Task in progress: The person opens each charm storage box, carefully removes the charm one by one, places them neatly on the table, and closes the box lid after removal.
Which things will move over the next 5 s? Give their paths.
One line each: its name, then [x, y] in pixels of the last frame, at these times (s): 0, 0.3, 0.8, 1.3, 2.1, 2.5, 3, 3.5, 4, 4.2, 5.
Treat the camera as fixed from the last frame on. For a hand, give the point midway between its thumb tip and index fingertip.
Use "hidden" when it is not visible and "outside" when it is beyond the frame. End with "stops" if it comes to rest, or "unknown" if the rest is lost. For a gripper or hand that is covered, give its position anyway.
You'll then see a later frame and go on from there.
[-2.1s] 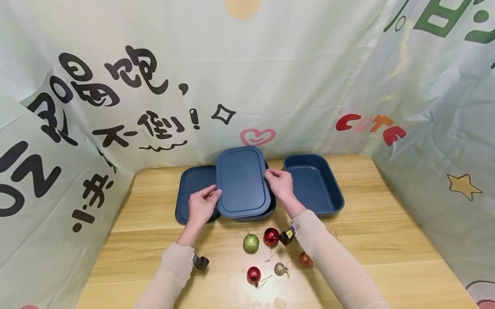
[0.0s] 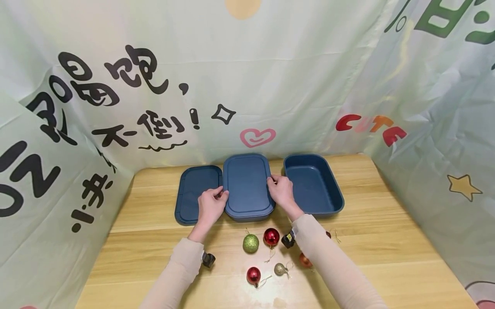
left hand: [229, 189] [230, 190] [230, 190] [230, 190] [230, 190] [230, 190] [230, 190] [230, 190] [230, 190] [230, 190] [197, 192]
right hand: [272, 177] [273, 178] [273, 178] [273, 178] [273, 178] [273, 178] [290, 168] [329, 166] [340, 174] stops

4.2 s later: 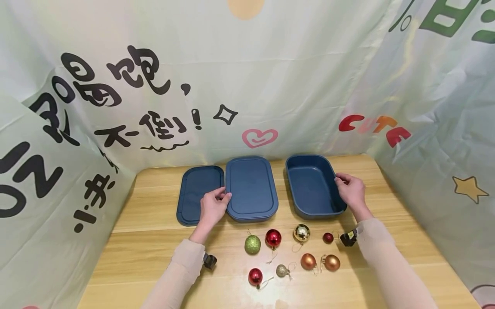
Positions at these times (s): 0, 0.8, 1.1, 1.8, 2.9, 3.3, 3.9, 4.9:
blue plastic box lid: [199, 193] [199, 193] [199, 193] [202, 195] [201, 192] [201, 191] [200, 190] [222, 175]
left hand: [232, 190] [198, 192] [182, 195] [181, 202] [179, 193] [181, 187] [183, 183] [204, 166]

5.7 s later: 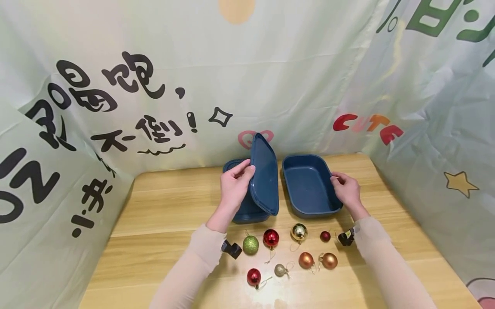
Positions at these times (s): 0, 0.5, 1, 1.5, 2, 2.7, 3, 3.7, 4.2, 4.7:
blue plastic box lid: [265, 174] [270, 176] [274, 176] [275, 177] [276, 178] [278, 179] [280, 172] [284, 170] [296, 175] [303, 175]
left hand: [256, 163] [262, 165] [269, 166] [271, 168] [275, 169] [281, 170] [285, 171] [292, 172] [282, 177] [280, 177]
right hand: [337, 175] [337, 175] [337, 169] [296, 150] [273, 149] [279, 148] [283, 149] [296, 148] [314, 147] [324, 148]

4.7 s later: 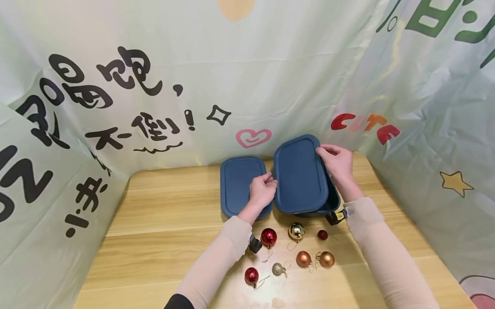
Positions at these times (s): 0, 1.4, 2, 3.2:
blue plastic box lid: [301, 174] [308, 182] stops
left hand: [279, 176] [287, 179] stops
right hand: [322, 147] [329, 162] stops

